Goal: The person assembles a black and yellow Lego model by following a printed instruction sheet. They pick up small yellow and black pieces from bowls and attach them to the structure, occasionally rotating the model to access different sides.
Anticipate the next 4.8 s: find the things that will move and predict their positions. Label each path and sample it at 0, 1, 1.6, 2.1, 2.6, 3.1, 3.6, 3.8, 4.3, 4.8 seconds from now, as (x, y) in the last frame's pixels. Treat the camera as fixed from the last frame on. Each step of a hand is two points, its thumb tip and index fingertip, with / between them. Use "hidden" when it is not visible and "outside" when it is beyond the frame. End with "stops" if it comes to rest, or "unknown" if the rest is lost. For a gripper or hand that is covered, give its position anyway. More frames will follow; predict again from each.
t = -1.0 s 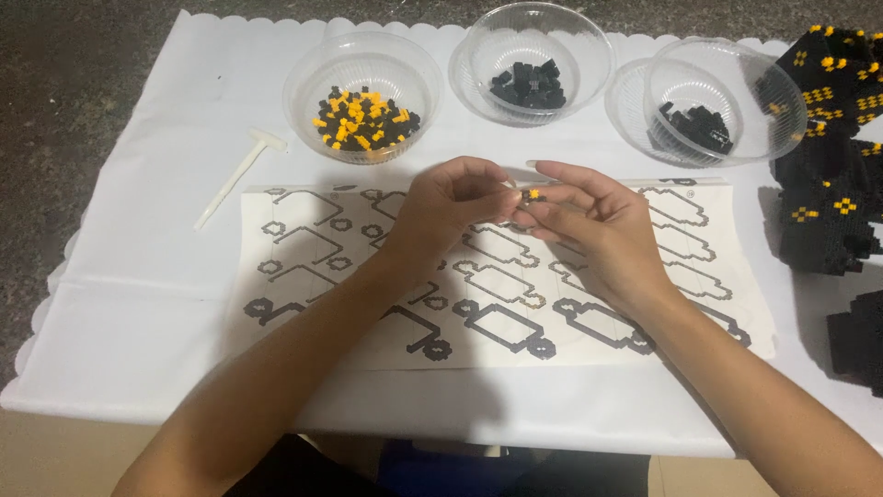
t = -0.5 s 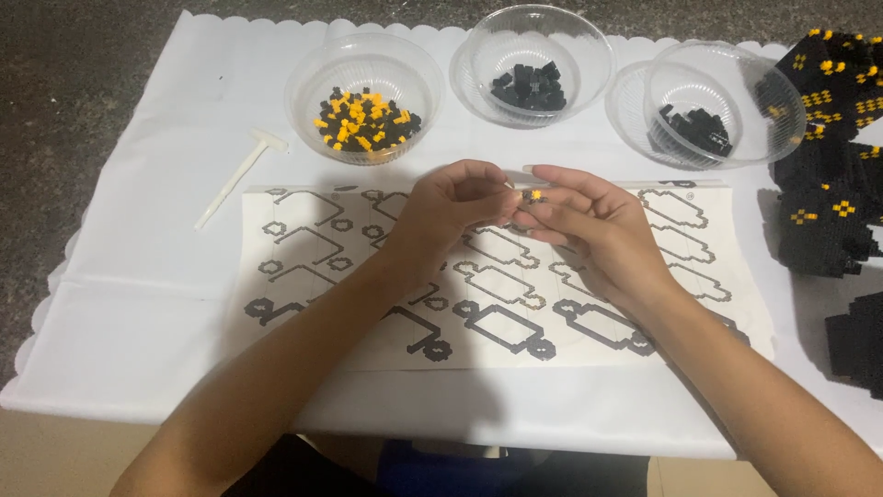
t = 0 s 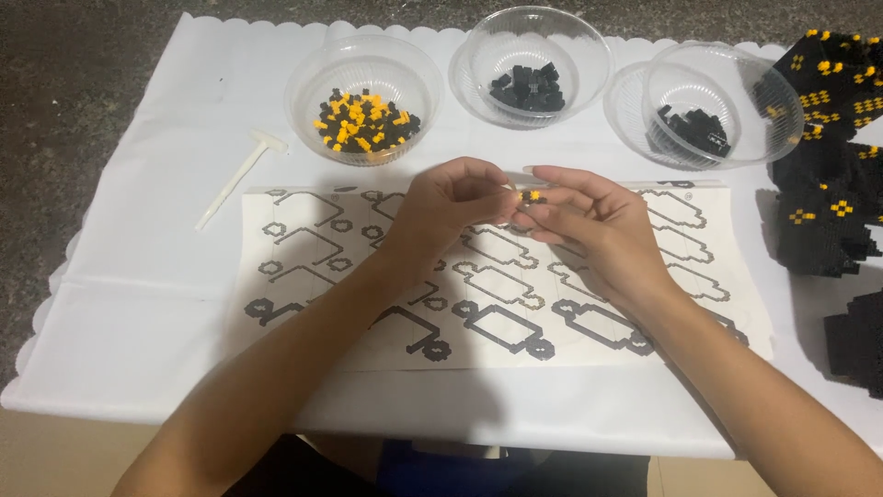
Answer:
small black and yellow brick assembly: (530, 199) (532, 199) (535, 201) (499, 245) (500, 240) (501, 235) (502, 234) (500, 234) (508, 238) (511, 240)
small white plastic hammer: (237, 175) (237, 175) (237, 175) (237, 175) (340, 171) (454, 238) (457, 238) (455, 229) (445, 221) (459, 232)
left hand: (512, 205)/(513, 183) (515, 205)/(508, 188) (526, 202)/(510, 191) (231, 160)/(207, 144) (306, 209)/(331, 201) (418, 259)/(442, 237) (419, 261)/(442, 239) (419, 260)/(441, 241) (414, 249)/(433, 228) (424, 253)/(443, 239)
right hand: (538, 216)/(531, 177) (542, 212)/(533, 179) (540, 221)/(532, 190) (502, 249)/(493, 237) (518, 247)/(504, 226) (518, 247)/(505, 222) (516, 246)/(505, 223) (515, 245)/(505, 222) (485, 254)/(488, 206) (484, 257)/(490, 206)

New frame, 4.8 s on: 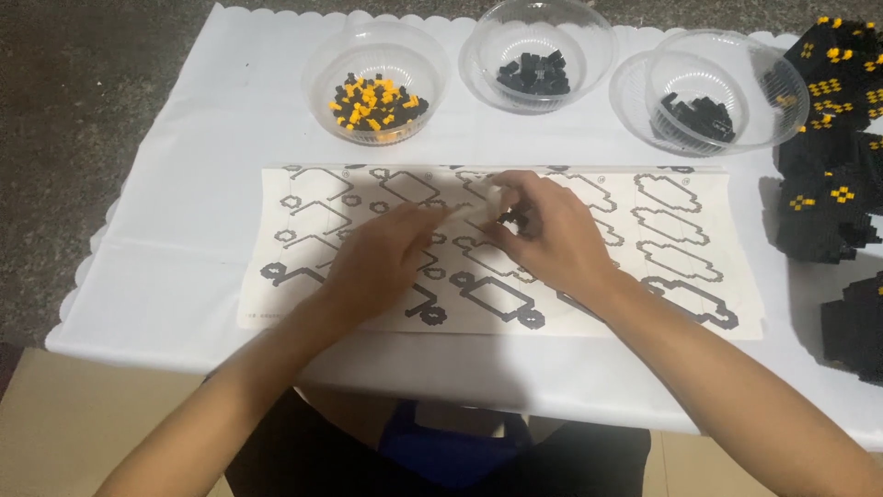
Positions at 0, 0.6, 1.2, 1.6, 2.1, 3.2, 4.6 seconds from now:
small black and yellow brick assembly: (510, 217) (517, 217) (507, 219) (507, 219) (507, 219) (502, 215) (498, 195)
small white plastic hammer: (462, 208) (471, 211) (454, 195) (457, 204) (453, 193) (476, 207) (272, 149)
left hand: (428, 225)/(446, 214) (428, 232)/(461, 206) (417, 226)/(452, 200) (415, 234)/(452, 206) (413, 229)/(444, 197) (433, 229)/(463, 204) (295, 190)/(280, 147)
right hand: (484, 232)/(492, 184) (484, 228)/(493, 187) (493, 233)/(497, 188) (498, 237)/(499, 195) (497, 236)/(501, 191) (517, 230)/(504, 171) (517, 212)/(505, 176)

